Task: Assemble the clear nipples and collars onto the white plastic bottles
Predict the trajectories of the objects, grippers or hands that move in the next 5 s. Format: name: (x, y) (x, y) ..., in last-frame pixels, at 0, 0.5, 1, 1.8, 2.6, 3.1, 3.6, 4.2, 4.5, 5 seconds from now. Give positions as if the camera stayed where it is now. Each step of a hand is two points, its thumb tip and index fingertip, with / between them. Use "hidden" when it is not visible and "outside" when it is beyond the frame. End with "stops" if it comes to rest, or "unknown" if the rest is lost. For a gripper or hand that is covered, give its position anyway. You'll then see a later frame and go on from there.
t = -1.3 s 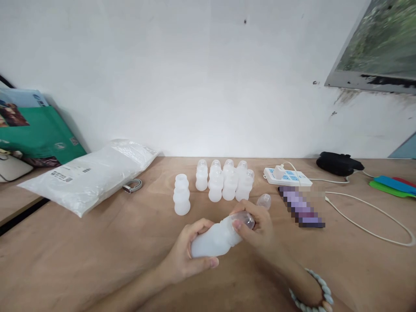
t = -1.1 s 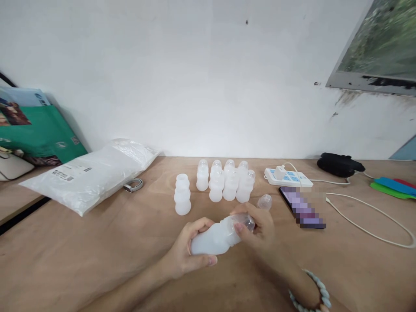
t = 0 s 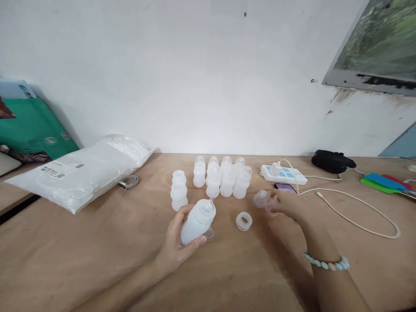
white plastic bottle: (196, 224) (206, 229) (203, 255) (208, 254) (190, 210) (200, 210) (200, 209) (198, 194) (194, 188) (193, 187)
translucent screw collar: (206, 211) (222, 218) (223, 227) (228, 230) (240, 200) (236, 204) stops
clear silicone nipple: (209, 205) (229, 213) (229, 219) (235, 224) (244, 200) (240, 203) stops
left hand: (203, 233)/(198, 211) (210, 239)/(207, 220) (206, 265)/(219, 262) (217, 266)/(221, 255) (197, 218)/(197, 208) (204, 218)/(202, 210) (194, 228)/(203, 208) (196, 212)/(205, 204) (199, 211)/(202, 197) (203, 217)/(200, 199)
right hand: (275, 206)/(272, 198) (216, 238)/(218, 218) (226, 250)/(215, 205) (221, 232)/(220, 203) (238, 197)/(240, 192) (232, 206)/(234, 200) stops

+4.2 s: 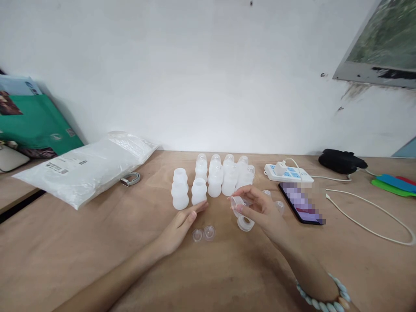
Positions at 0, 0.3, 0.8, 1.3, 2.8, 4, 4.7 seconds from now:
white plastic bottle: (199, 192) (195, 186) (194, 185) stops
translucent screw collar: (237, 205) (237, 206) (235, 206) (233, 207) (217, 224) (260, 217) (260, 217)
clear silicone nipple: (242, 204) (242, 205) (241, 206) (239, 207) (213, 226) (200, 223) (199, 224)
left hand: (196, 211)/(206, 203) (200, 209)/(203, 196) (203, 216)/(201, 198) (203, 213)/(202, 195) (212, 227)/(208, 236) (191, 221)/(196, 226) (185, 221)/(194, 223)
right hand: (233, 205)/(235, 199) (233, 205)/(235, 200) (232, 206)/(234, 201) (228, 212)/(229, 204) (219, 227)/(223, 211) (255, 202)/(242, 200) (203, 151)/(202, 148)

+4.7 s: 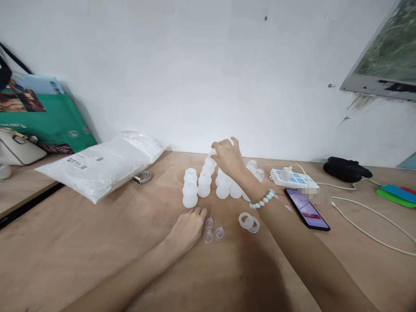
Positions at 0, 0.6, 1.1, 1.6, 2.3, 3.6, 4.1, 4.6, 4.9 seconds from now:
white plastic bottle: (209, 166) (217, 230) (222, 253) (223, 256) (228, 272) (224, 263) (222, 257) stops
clear dome cap: (214, 153) (244, 228) (245, 230) (254, 227) (275, 204) (287, 209) stops
translucent screw collar: (272, 219) (272, 219) (272, 219) (272, 219) (272, 219) (246, 225) (248, 226) (250, 226) (252, 226)
translucent screw collar: hidden (230, 228) (234, 235) (238, 234) (245, 260) (239, 243) (235, 232) (237, 232) (236, 235)
clear silicone nipple: hidden (240, 228) (242, 231) (247, 229) (254, 252) (244, 236) (239, 225) (241, 224) (242, 228)
left hand: (195, 220)/(203, 222) (213, 234)/(217, 225) (227, 275)/(225, 259) (230, 282)/(229, 261) outside/(233, 286) (238, 306)/(234, 264) (237, 276)/(233, 253) (236, 284)/(231, 258) (232, 284)/(230, 250)
right hand: (215, 153)/(213, 150) (229, 230)/(241, 228) (229, 235)/(239, 233) (240, 223)/(243, 226) (276, 189)/(269, 202) (254, 216)/(252, 227) (224, 247)/(234, 235) (239, 271)/(221, 223) (242, 261)/(226, 204)

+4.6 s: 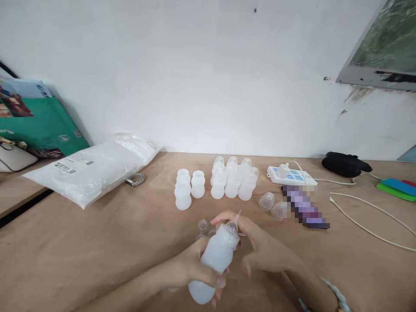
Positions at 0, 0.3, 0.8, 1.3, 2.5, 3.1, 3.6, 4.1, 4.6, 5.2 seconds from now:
white plastic bottle: (213, 267) (212, 265) (206, 282) (207, 269) (203, 193) (202, 191) stops
translucent screw collar: (228, 235) (229, 237) (238, 260) (231, 242) (246, 203) (243, 206) (226, 218) (220, 223) (228, 226) (246, 221)
clear silicone nipple: (233, 226) (235, 230) (245, 255) (237, 236) (253, 202) (251, 205) (231, 215) (226, 224) (220, 227) (197, 224)
left hand: (226, 292)/(223, 262) (223, 291)/(223, 254) (215, 294)/(220, 297) (226, 273)/(222, 272) (204, 197)/(204, 183) (200, 191)/(202, 172) (230, 217)/(222, 211) (226, 221)/(229, 225) (227, 231)/(226, 230) (196, 216)/(194, 225)
right hand: (227, 279)/(212, 226) (232, 267)/(217, 205) (244, 288)/(238, 272) (225, 248)/(225, 245) (241, 211)/(238, 194) (239, 212)/(235, 196) (221, 228)/(231, 214) (218, 233)/(223, 230) (227, 236)/(225, 214) (252, 228)/(238, 222)

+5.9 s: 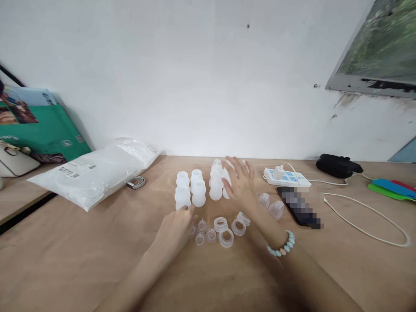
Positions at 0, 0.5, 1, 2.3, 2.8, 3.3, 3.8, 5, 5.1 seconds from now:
white plastic bottle: (216, 188) (216, 188) (216, 188) (208, 227) (205, 245) (208, 240) (211, 232) (211, 244) (211, 244)
clear dome cap: (217, 172) (217, 172) (217, 172) (225, 216) (256, 200) (254, 207) stops
translucent screw collar: hidden hidden hidden (216, 221) (221, 228) (221, 225) (223, 222) (223, 229) (224, 230)
clear silicone nipple: hidden hidden hidden (224, 217) (229, 220) (229, 217) (228, 218) (230, 224) (230, 224)
left hand: (192, 216)/(193, 218) (196, 211)/(196, 215) (198, 212)/(198, 214) (200, 230)/(204, 226) (218, 262)/(225, 244) (226, 255)/(228, 233) (216, 243)/(212, 235) (218, 261)/(224, 245) (216, 259)/(224, 244)
right hand: (226, 176)/(224, 163) (274, 179)/(275, 176) (268, 175)/(267, 173) (215, 214)/(221, 220) (260, 186)/(256, 198) (256, 204)/(252, 198) (213, 227)/(219, 220) (221, 231)/(217, 220) (221, 230)/(216, 225)

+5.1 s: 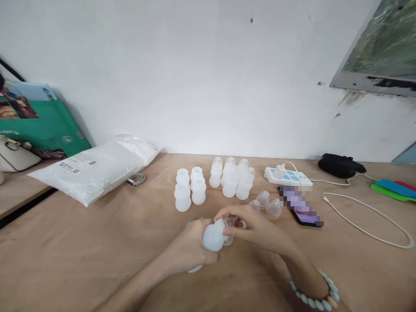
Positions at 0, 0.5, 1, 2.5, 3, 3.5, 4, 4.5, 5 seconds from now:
white plastic bottle: (210, 242) (202, 246) (199, 203) (210, 181) stops
translucent screw collar: (224, 228) (228, 219) (235, 201) (240, 195) (239, 197) (225, 204) (218, 214) (253, 184) (237, 205)
clear silicone nipple: (230, 223) (236, 215) (243, 200) (247, 193) (245, 195) (231, 204) (226, 214) (211, 204) (202, 224)
left hand: (215, 257)/(223, 243) (224, 260)/(223, 243) (211, 208)/(206, 193) (216, 180)/(212, 167) (219, 172)/(216, 160) (224, 203)/(219, 206) (227, 214)/(226, 217) (210, 201)/(206, 208) (195, 223)/(198, 231)
right hand: (220, 228)/(216, 223) (233, 233)/(227, 215) (237, 207)/(234, 194) (240, 196)/(240, 188) (237, 199)/(236, 191) (224, 210)/(230, 204) (217, 222)/(219, 210) (254, 182)/(253, 177) (237, 208)/(228, 201)

